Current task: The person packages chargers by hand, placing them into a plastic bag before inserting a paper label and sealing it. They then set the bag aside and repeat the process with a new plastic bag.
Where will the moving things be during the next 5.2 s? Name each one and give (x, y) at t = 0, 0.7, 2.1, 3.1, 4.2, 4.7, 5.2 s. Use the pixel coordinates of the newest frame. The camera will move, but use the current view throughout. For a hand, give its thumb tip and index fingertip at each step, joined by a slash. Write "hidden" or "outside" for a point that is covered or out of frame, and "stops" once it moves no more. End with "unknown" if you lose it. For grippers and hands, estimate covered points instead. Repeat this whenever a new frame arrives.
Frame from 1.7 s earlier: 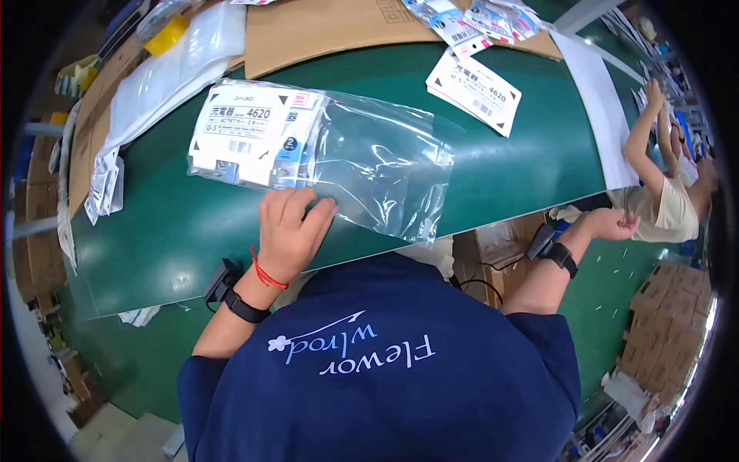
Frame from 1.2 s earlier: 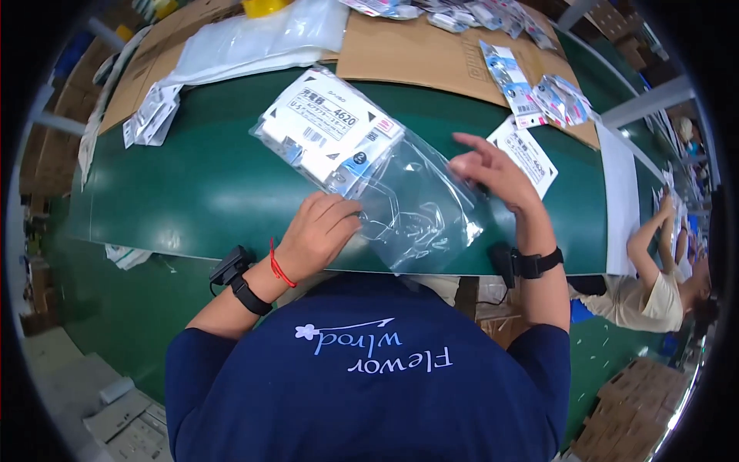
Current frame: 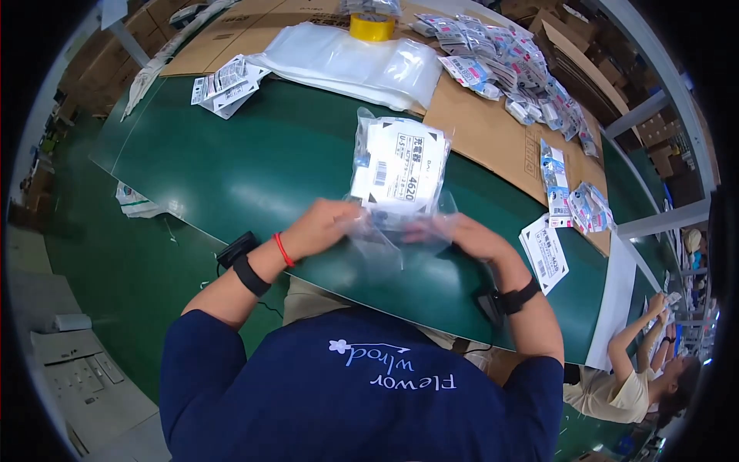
clear bag of chargers with white label: (400, 179) (398, 169) (408, 203) outside outside stops
clear plastic bag: hidden hidden hidden hidden (367, 60) (350, 65) (374, 197)
left hand: (362, 226)/(367, 217) (360, 108)/(367, 117) (400, 169)/(406, 165) outside (375, 55)/(373, 51) (377, 65)/(386, 60) (417, 214)/(421, 178)
right hand: (431, 227)/(408, 222) (465, 146)/(460, 149) (461, 166)/(450, 169) (464, 170)/(453, 165) unknown

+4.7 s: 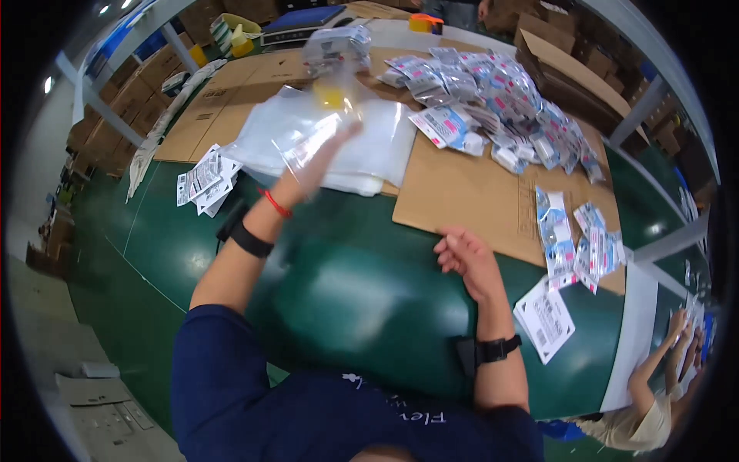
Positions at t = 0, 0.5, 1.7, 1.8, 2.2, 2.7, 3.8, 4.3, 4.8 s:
clear plastic bag: (321, 139) (364, 280) (373, 269) stops
bunch of USB charger packs: hidden hidden (432, 182) (429, 183) (383, 203) (386, 218) (413, 242) (425, 239) (397, 267)
USB charger pack: hidden hidden (484, 192) (485, 192) (489, 196) (453, 188) (411, 236) hidden hidden
left hand: (336, 147)/(349, 134) (403, 297)/(404, 259) (403, 288)/(404, 253) (403, 289)/(404, 253) (396, 249)/(384, 215) (385, 242)/(394, 232) (405, 257)/(416, 239) (393, 249)/(411, 229) (386, 248)/(390, 224)
right hand: (459, 232)/(448, 223) (433, 322)/(436, 287) (492, 178)/(485, 151) (457, 189)/(440, 167) (394, 204)/(396, 195) (425, 191)/(431, 174) (420, 283)/(416, 244) (432, 268)/(433, 237) (550, 273)/(550, 251)

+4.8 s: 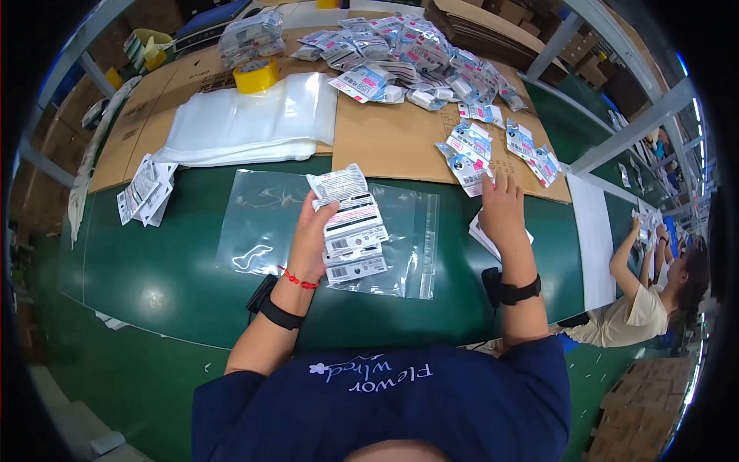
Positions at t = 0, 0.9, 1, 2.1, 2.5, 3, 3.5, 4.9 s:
clear plastic bag: (329, 232) (329, 232) (329, 232) (329, 232) (337, 235) (333, 245) (320, 226) (322, 250)
bunch of USB charger packs: (349, 222) (355, 215) (353, 216) (465, 212) (430, 274) (424, 287) (388, 243) (268, 229)
USB charger pack: (465, 169) (431, 157) (426, 157) (465, 211) (430, 273) (424, 288) (390, 244) (270, 224)
left hand: (334, 204)/(332, 183) (337, 202)/(338, 179) (336, 201)/(338, 180) (400, 232)/(392, 231) (400, 246)/(395, 242) (417, 266)/(410, 260) (421, 313)/(426, 303) (442, 364)/(460, 356)
right hand: (495, 195)/(489, 175) (441, 191)/(424, 157) (435, 195)/(423, 158) (477, 195)/(468, 190) (426, 261)/(423, 252) (409, 268)/(403, 262) (391, 230)/(382, 229) (298, 228)/(303, 204)

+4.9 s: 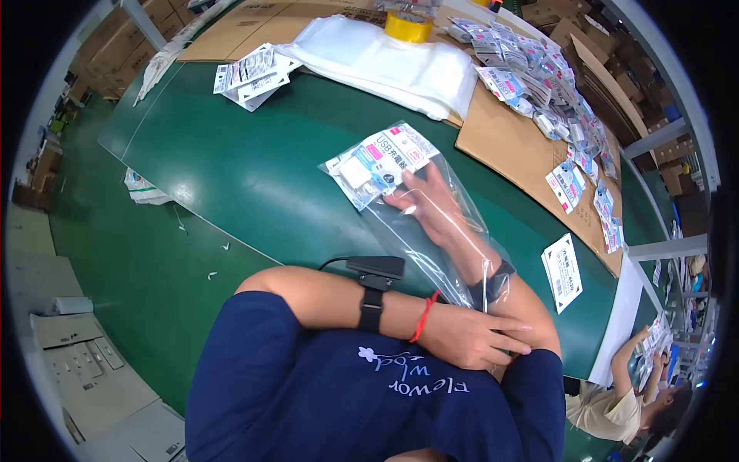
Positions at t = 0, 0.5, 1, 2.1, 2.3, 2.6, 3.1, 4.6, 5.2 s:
clear plastic bag: (416, 208) (439, 220) (443, 232) stops
bunch of USB charger packs: (379, 162) (398, 174) stops
bunch of USB charger packs: (567, 185) (567, 185) (551, 174) (465, 183) (469, 193) (485, 204) (503, 229) (509, 232) (523, 236)
USB charger pack: hidden hidden hidden hidden (506, 99) (506, 118) (505, 145) (528, 209) (537, 200)
left hand: (479, 363)/(497, 361) (447, 245)/(451, 202) (494, 239)/(506, 196) (459, 190)/(461, 183) (461, 196)/(465, 190) (475, 207)/(478, 200) (494, 228)/(492, 220) (491, 230)/(497, 199) (509, 225)/(508, 212)
right hand: (408, 176)/(414, 158) (524, 245)/(513, 240) (536, 184)/(538, 179) (546, 133)/(539, 123) (522, 117)/(515, 100) (509, 146)/(511, 118) (493, 171)/(505, 133) (519, 255)/(537, 192) (535, 219)/(541, 191)

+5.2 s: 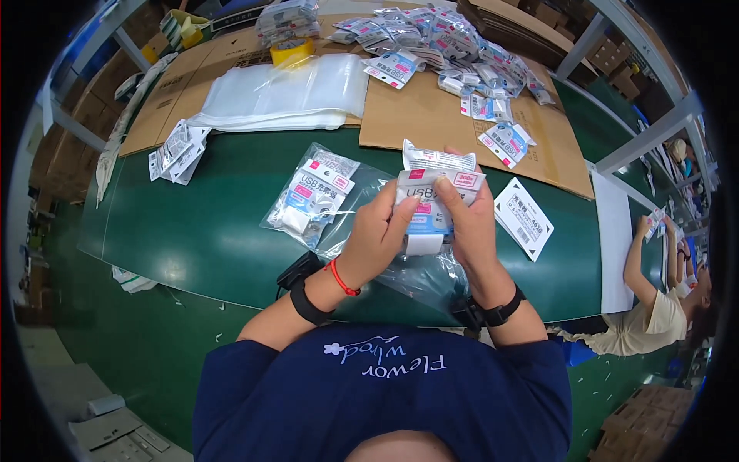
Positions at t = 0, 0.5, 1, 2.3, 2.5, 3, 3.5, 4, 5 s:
clear plastic bag: (369, 225) (369, 225) (386, 228) (370, 218) (368, 217) (369, 206) (389, 210) (397, 215) (396, 219)
bunch of USB charger packs: (312, 194) (312, 194) (312, 194) (312, 194) (312, 194) (311, 180) (330, 179) (345, 187) (349, 180)
bunch of USB charger packs: (436, 202) (457, 206) (506, 273) (352, 202) (354, 194) (332, 179) (336, 178) (348, 188) (355, 179)
left hand: (414, 198)/(416, 186) (425, 209)/(425, 208) (451, 258)/(447, 254) (458, 300)/(470, 286) (453, 295)/(466, 281) (449, 308)/(458, 296) (316, 149)/(325, 159) (327, 155)/(333, 154) (370, 188)/(352, 149)
right hand: (440, 181)/(445, 150) (479, 190)/(475, 177) (507, 249)/(499, 235) (375, 187)/(367, 180) (380, 199)/(372, 196) (357, 183)/(354, 181) (368, 180)/(362, 167) (360, 190)/(361, 191) (372, 187)/(370, 193)

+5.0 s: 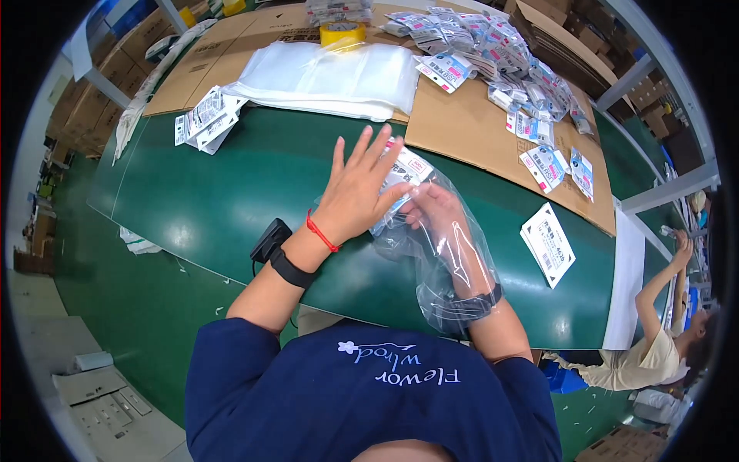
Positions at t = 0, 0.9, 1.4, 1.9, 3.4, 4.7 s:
clear plastic bag: (430, 225) (417, 216) stops
bunch of USB charger packs: (393, 179) (360, 173) stops
bunch of USB charger packs: (398, 179) (360, 173) stops
bunch of USB charger packs: (544, 166) (548, 166) (488, 179) (451, 203) (471, 213) (445, 242)
USB charger pack: (530, 128) (530, 128) (530, 128) (521, 131) (475, 200) hidden
left hand: (412, 191)/(399, 147) (443, 293)/(461, 254) (466, 221)/(461, 180) (444, 229)/(447, 213) (454, 232)/(456, 204) (441, 234)/(444, 192)
right hand: (411, 189)/(408, 194) (541, 207)/(542, 194) (517, 215)/(508, 185) (546, 154)/(533, 133) (504, 211)/(503, 182) (560, 161)/(558, 142)

